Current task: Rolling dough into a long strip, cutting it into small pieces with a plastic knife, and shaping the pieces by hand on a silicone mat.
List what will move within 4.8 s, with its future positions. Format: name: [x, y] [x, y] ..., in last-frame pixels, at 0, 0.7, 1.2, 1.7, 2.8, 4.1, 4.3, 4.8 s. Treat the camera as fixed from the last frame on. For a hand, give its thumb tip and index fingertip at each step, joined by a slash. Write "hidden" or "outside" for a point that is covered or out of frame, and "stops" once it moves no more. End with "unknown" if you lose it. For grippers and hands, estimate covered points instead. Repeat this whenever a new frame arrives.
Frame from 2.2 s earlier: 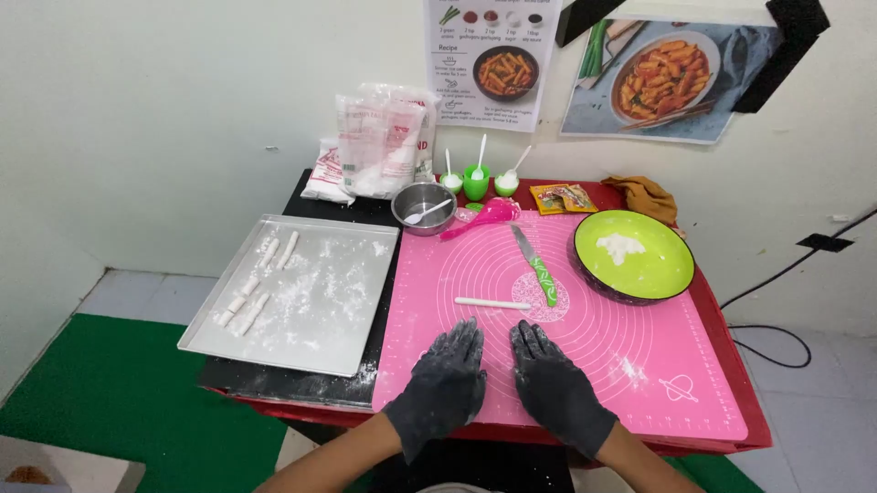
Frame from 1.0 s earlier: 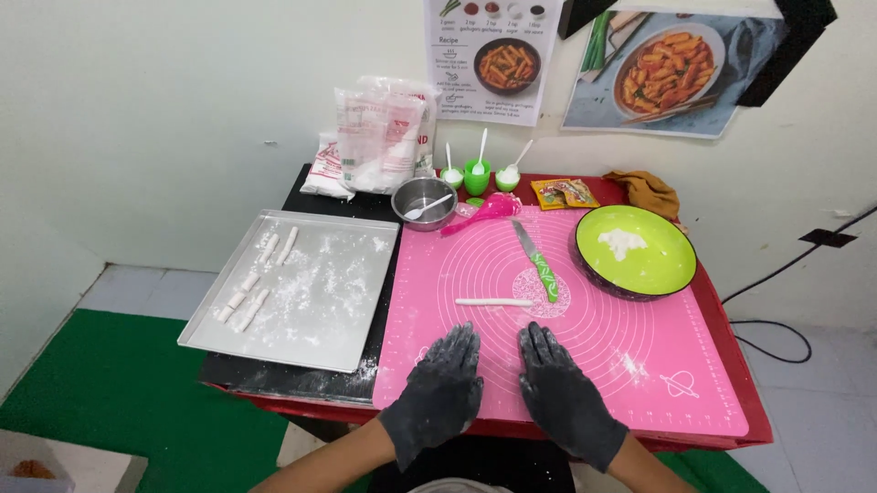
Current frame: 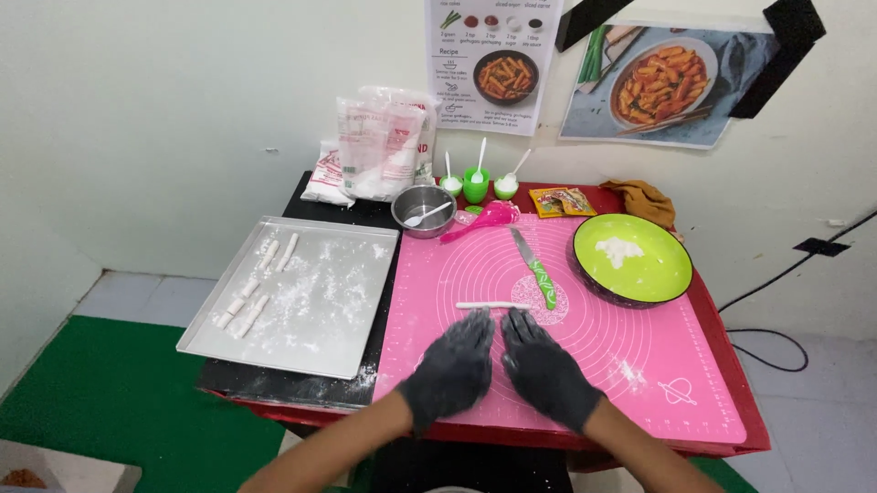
knife with green handle: [536, 267] [536, 267] [536, 267] [536, 267] [534, 266] [536, 339] stops
left hand: [486, 364]/[487, 324] [501, 298]/[499, 262] [485, 376]/[486, 332] [498, 295]/[497, 265] [490, 330]/[489, 295] [457, 307]/[460, 275] stops
right hand: [504, 356]/[504, 320] [484, 292]/[479, 258] [513, 374]/[509, 339] [485, 286]/[482, 260] [535, 276]/[548, 260] [530, 373]/[542, 339] [529, 373]/[540, 337] [525, 373]/[535, 355]

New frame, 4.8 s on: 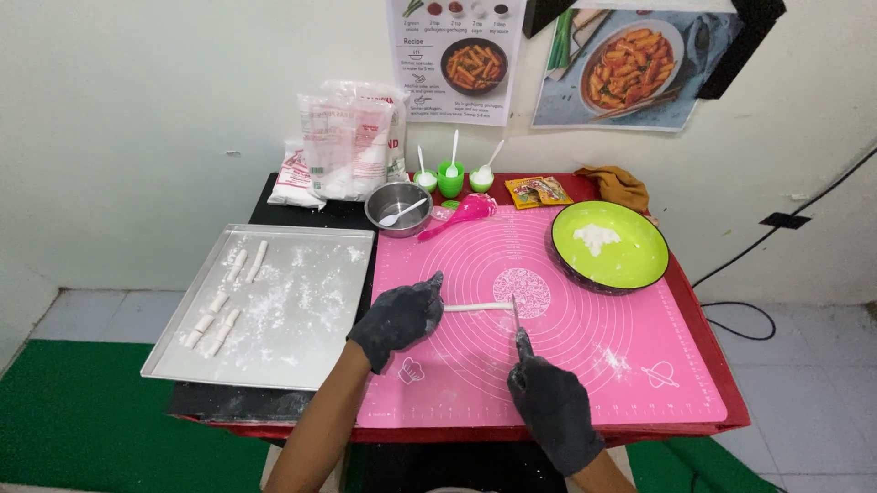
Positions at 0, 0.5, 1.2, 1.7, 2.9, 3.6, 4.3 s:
long white dough strip: [476, 307] [475, 307] [476, 306] [475, 307] [475, 299] [476, 281] [472, 264]
knife with green handle: [519, 334] [439, 338] [434, 338] [433, 339] [575, 327] stops
left hand: [436, 309]/[439, 275] [429, 304]/[431, 283] [428, 307]/[432, 287] [429, 306]/[431, 284] [476, 326]/[470, 294] [446, 313]/[454, 294] [459, 273]/[453, 264]
right hand: [513, 370]/[521, 350] [445, 372]/[446, 340] [438, 370]/[442, 356] [441, 367]/[445, 362] [476, 332]/[480, 297] [498, 313]/[487, 282] [489, 269]/[489, 259]

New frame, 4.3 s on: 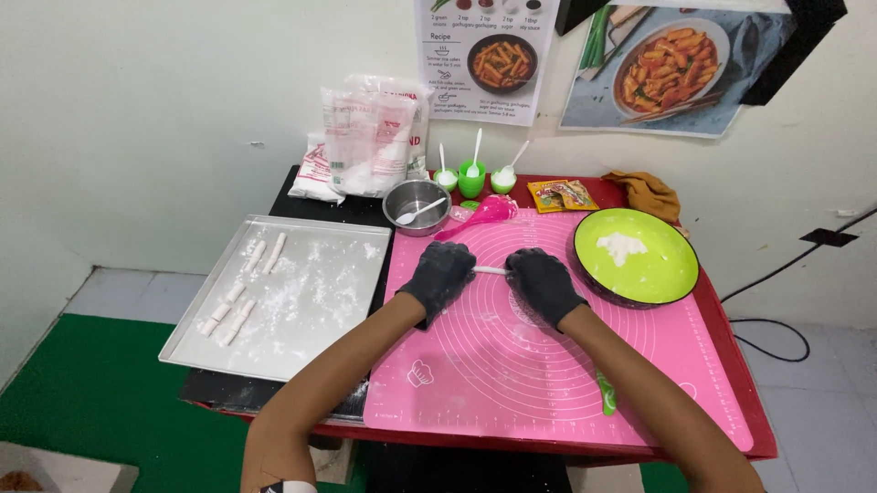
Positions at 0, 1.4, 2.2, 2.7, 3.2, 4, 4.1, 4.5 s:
long white dough strip: [489, 270] [483, 271] [484, 285] [485, 283] [486, 297] [400, 244] [373, 239] [304, 256]
left hand: [475, 278]/[470, 268] [478, 277]/[473, 263] [471, 334]/[477, 303] [478, 309]/[485, 272] [485, 300]/[475, 298] [392, 258]/[390, 248] [364, 257]/[360, 245] [299, 269]/[293, 258]
right hand: [507, 275]/[507, 265] [496, 283]/[491, 263] [512, 332]/[498, 308] [498, 302]/[492, 278] [494, 307]/[495, 303] [413, 247]/[411, 230] [382, 240]/[380, 226] [309, 241]/[303, 231]

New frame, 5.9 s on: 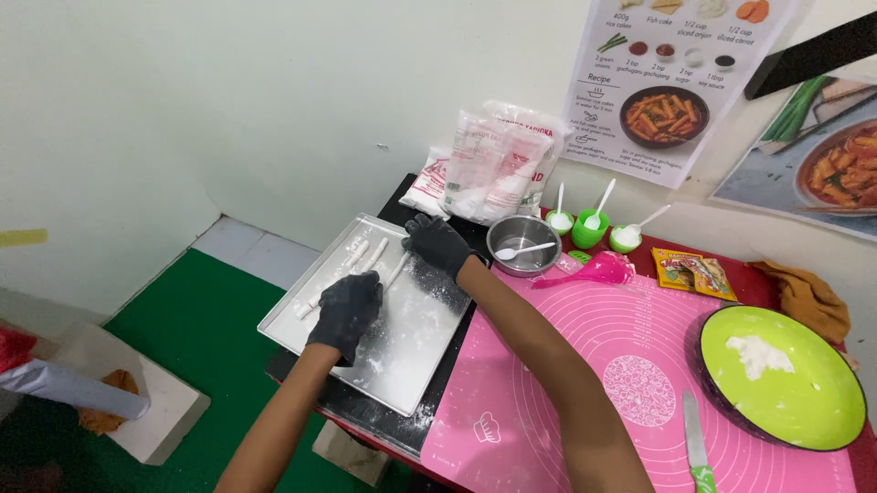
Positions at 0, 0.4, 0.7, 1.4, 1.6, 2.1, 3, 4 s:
left hand: [382, 289]/[378, 279] [374, 293]/[374, 288] [377, 305]/[377, 290] [397, 265]/[395, 249] [498, 307]/[470, 211] [574, 323]/[580, 297] [557, 313]/[562, 289] [560, 319]/[566, 296]
right hand: [407, 244]/[408, 237] [412, 248]/[414, 244] [412, 243]/[417, 238] [429, 249]/[425, 239] [527, 277]/[520, 262] [662, 411]/[651, 392] [538, 380]/[534, 373] [770, 367]/[763, 357]

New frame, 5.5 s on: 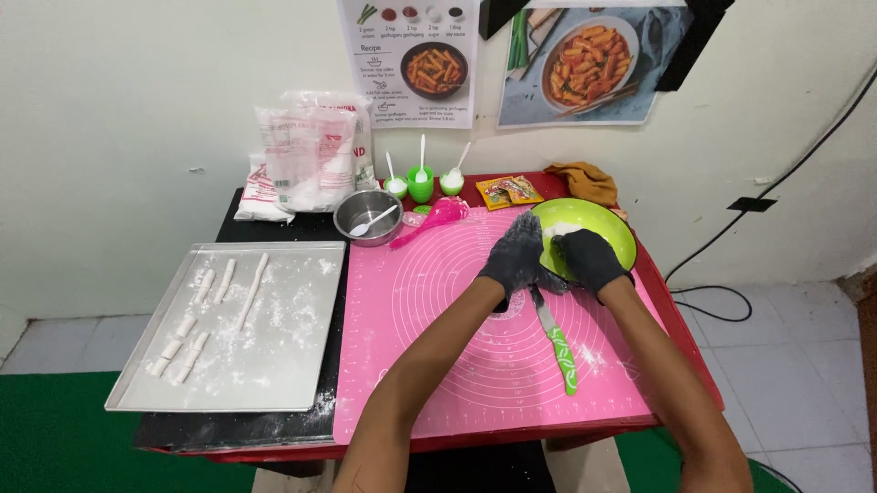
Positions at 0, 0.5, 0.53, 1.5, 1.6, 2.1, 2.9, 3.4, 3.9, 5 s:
left hand: [562, 291]/[541, 218] [565, 294]/[542, 220] [563, 292]/[541, 220] [562, 281]/[541, 220] [562, 279]/[540, 220] [555, 268]/[538, 213] [399, 217]/[438, 221] [407, 226]/[445, 233] [364, 233]/[442, 218] [399, 225]/[440, 220]
right hand: [565, 250]/[566, 244] [563, 253]/[562, 249] [565, 254]/[564, 250] [528, 239]/[537, 239] [529, 239]/[538, 239] [548, 237]/[548, 231] [421, 285]/[420, 275] [431, 284]/[430, 275] [428, 289]/[416, 278] [429, 296]/[422, 280]

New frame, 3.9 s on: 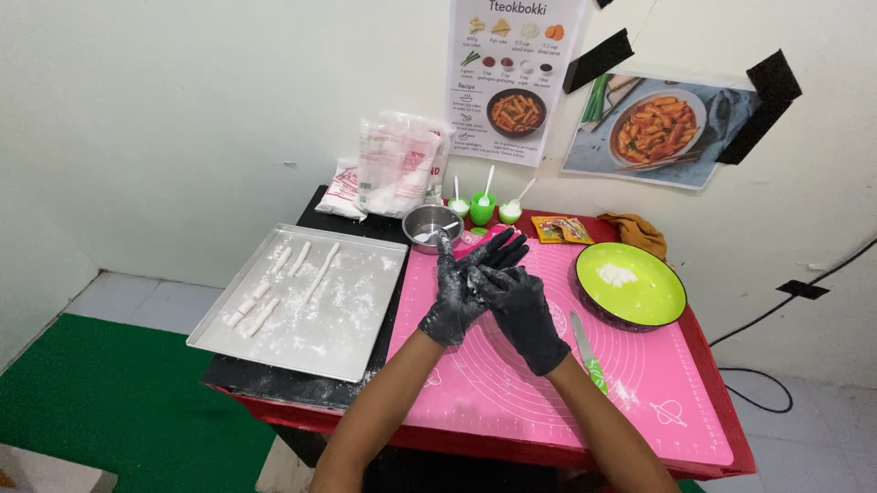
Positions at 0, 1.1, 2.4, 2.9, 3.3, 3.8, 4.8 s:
left hand: [441, 231]/[511, 231] [468, 233]/[504, 235] [465, 223]/[521, 235] [466, 237]/[497, 247] [466, 235]/[500, 246] [477, 239]/[483, 270] [430, 236]/[494, 227]
right hand: [481, 295]/[473, 283] [483, 300]/[478, 285] [484, 288]/[485, 282] [484, 302]/[478, 293] [471, 282]/[472, 277] [476, 275]/[480, 262] [483, 296]/[478, 287]

